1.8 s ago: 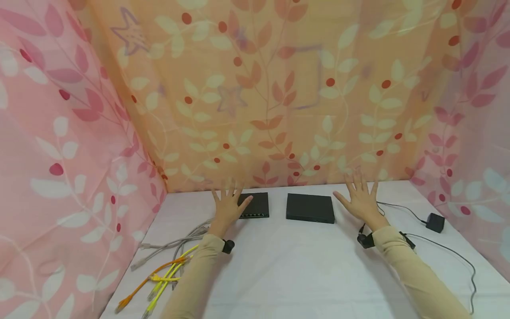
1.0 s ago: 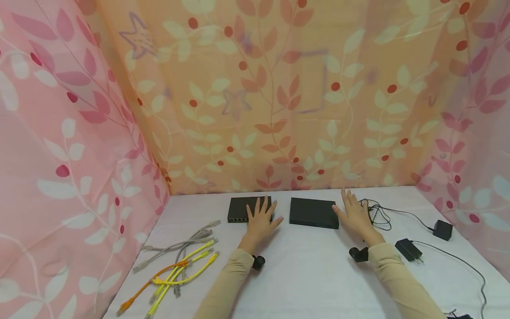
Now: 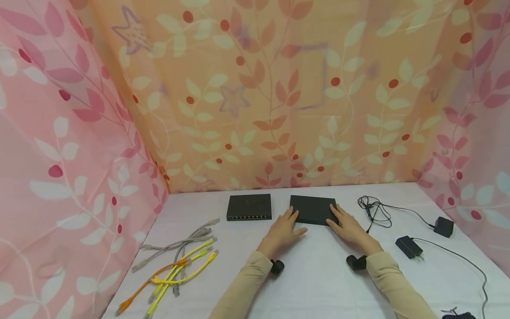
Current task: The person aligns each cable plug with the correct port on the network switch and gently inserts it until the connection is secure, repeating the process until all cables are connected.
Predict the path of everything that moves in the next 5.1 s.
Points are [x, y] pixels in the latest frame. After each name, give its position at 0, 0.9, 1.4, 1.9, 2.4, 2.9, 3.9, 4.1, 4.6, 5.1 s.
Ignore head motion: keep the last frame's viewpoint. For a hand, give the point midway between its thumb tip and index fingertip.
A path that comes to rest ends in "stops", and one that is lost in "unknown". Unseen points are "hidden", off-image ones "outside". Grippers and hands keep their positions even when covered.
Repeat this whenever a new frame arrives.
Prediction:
black network switch: [313, 210] [308, 214] [305, 217] [302, 220] stops
black power adapter with cord: [376, 211] [376, 211] [376, 211] [376, 211] [376, 211] [376, 211] [369, 206] [367, 207] [364, 210] [367, 221]
right hand: [329, 213] [325, 218] [322, 221] [319, 224] [323, 224] [354, 226] [368, 235] [362, 234] [349, 228] [341, 235]

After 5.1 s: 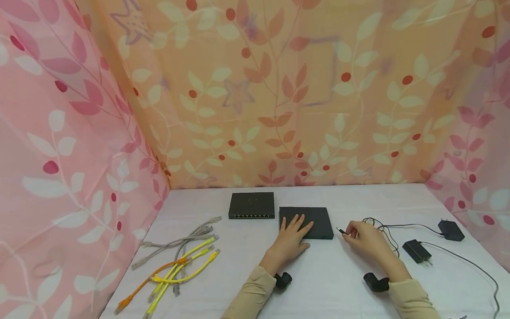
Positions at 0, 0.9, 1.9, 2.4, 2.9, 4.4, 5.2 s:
black power adapter with cord: [380, 228] [377, 240] [368, 242] [367, 240] [368, 241] [376, 245] [376, 245]
right hand: [346, 237] [337, 250] [326, 245] [325, 244] [325, 243] [312, 243] [320, 239]

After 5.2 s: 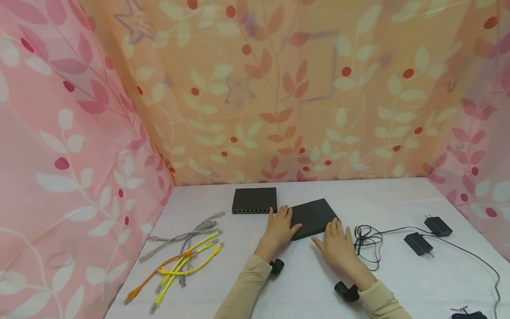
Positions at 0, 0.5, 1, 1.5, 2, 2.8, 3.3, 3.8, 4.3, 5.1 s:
left hand: [295, 218] [299, 227] [303, 235] [308, 242] [312, 248] [323, 259] [315, 243] [308, 230] [307, 234] [305, 245]
right hand: [321, 232] [326, 227] [328, 223] [328, 219] unknown

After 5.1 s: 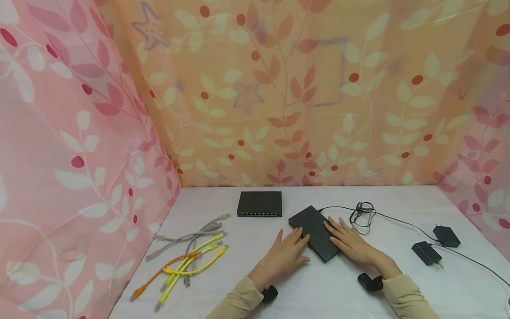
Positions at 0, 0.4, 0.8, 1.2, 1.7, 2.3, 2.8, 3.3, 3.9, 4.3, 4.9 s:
orange ethernet cable: [162, 269] [162, 269] [162, 269] [162, 269] [162, 269] [158, 273] [161, 262] [170, 241] [184, 236] [202, 246] [223, 257]
left hand: [310, 249] [296, 250] [267, 248] [237, 246] [207, 250] [196, 258] [193, 248] [201, 233] [219, 228] [237, 234] [254, 240]

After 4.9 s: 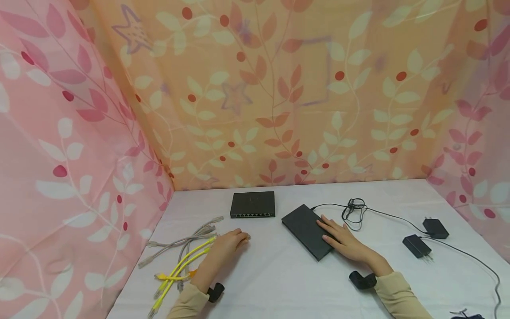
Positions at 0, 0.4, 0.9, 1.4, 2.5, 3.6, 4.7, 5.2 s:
orange ethernet cable: [215, 261] [231, 264] [250, 264] [265, 264] [269, 270] [277, 272] hidden [282, 275]
left hand: [247, 242] [259, 244] [276, 249] [289, 252] [299, 260] [305, 261] unknown

